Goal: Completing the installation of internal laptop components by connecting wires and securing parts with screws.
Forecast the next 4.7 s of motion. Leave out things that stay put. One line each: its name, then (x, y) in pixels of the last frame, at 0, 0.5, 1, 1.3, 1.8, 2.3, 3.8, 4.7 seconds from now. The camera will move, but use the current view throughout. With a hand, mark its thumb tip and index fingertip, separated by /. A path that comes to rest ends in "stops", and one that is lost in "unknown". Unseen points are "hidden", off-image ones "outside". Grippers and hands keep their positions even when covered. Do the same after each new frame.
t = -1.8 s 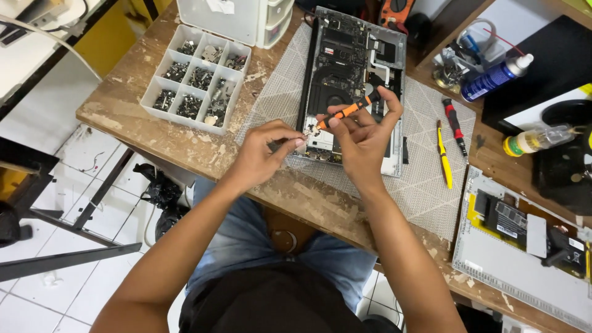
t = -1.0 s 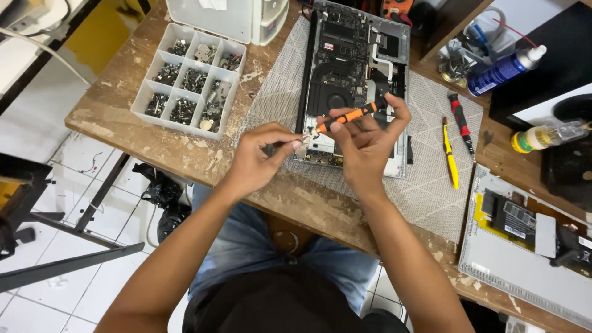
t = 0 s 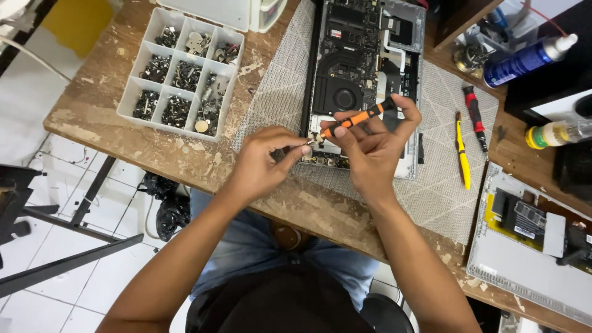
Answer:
orange and black screwdriver: (357, 119) (332, 132) (325, 133) (318, 135) stops
left hand: (305, 151)/(311, 143) (285, 133)/(300, 131) (282, 133)/(301, 132) (278, 133)/(300, 126) (274, 133)/(297, 126) (277, 134)/(298, 128) stops
right hand: (338, 129)/(396, 98) (317, 146)/(353, 108) (314, 146)/(340, 112) (312, 149)/(331, 115) (307, 147)/(338, 120) (310, 147)/(329, 119) (309, 147)/(340, 121) (305, 148)/(338, 121)

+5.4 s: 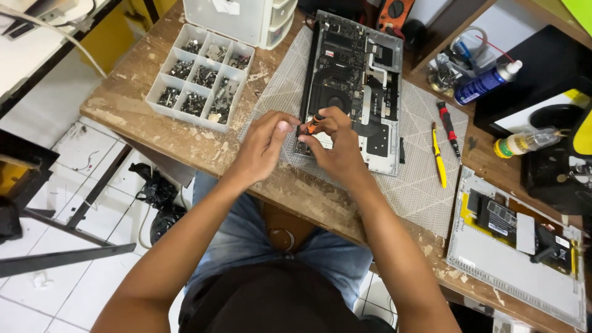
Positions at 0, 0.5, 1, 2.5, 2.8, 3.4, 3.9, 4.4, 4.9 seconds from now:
orange and black screwdriver: (313, 125) (370, 102) (359, 110) (359, 106) (356, 106) (347, 115) (347, 117) (346, 117) (343, 121)
left hand: (282, 120)/(299, 123) (285, 120)/(300, 127) (301, 132)/(296, 145) (302, 133)/(297, 142) (303, 129)/(298, 136) (303, 139)/(306, 136) (300, 142)/(302, 139) stops
right hand: (305, 137)/(323, 111) (354, 106)/(407, 83) (340, 116)/(393, 89) (342, 113)/(387, 88) (340, 113)/(385, 91) (325, 127)/(375, 93) (328, 126)/(376, 92) (327, 127)/(371, 94) (323, 131)/(370, 94)

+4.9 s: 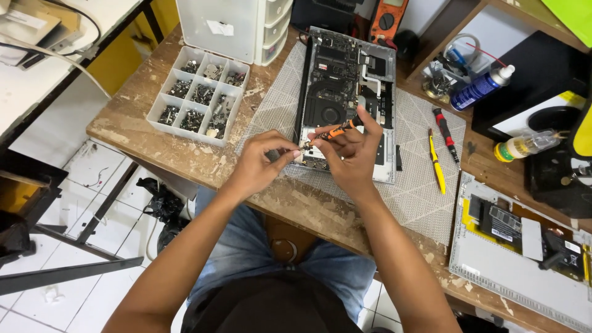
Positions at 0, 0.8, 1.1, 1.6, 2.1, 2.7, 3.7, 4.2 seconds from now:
orange and black screwdriver: (335, 132) (322, 133) (316, 137) (314, 135) (311, 135) (320, 134) stops
left hand: (295, 155)/(300, 151) (284, 158)/(298, 145) stops
right hand: (317, 142)/(359, 106) (312, 142)/(330, 107) (310, 148)/(316, 114) (304, 147)/(313, 108) (307, 144)/(309, 111) (308, 143)/(328, 108) (312, 141)/(319, 109) (310, 146)/(325, 125)

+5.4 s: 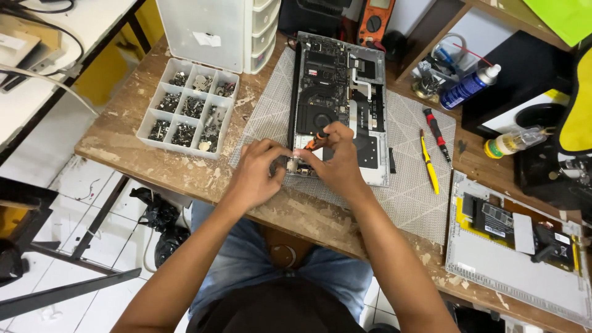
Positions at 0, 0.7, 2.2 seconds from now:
orange and black screwdriver: (314, 142) (316, 142) (357, 129)
left hand: (279, 168)/(293, 157) (278, 170)/(292, 159) (280, 167)/(291, 141)
right hand: (303, 152)/(326, 132) (307, 151)/(331, 130) (340, 130)/(375, 114)

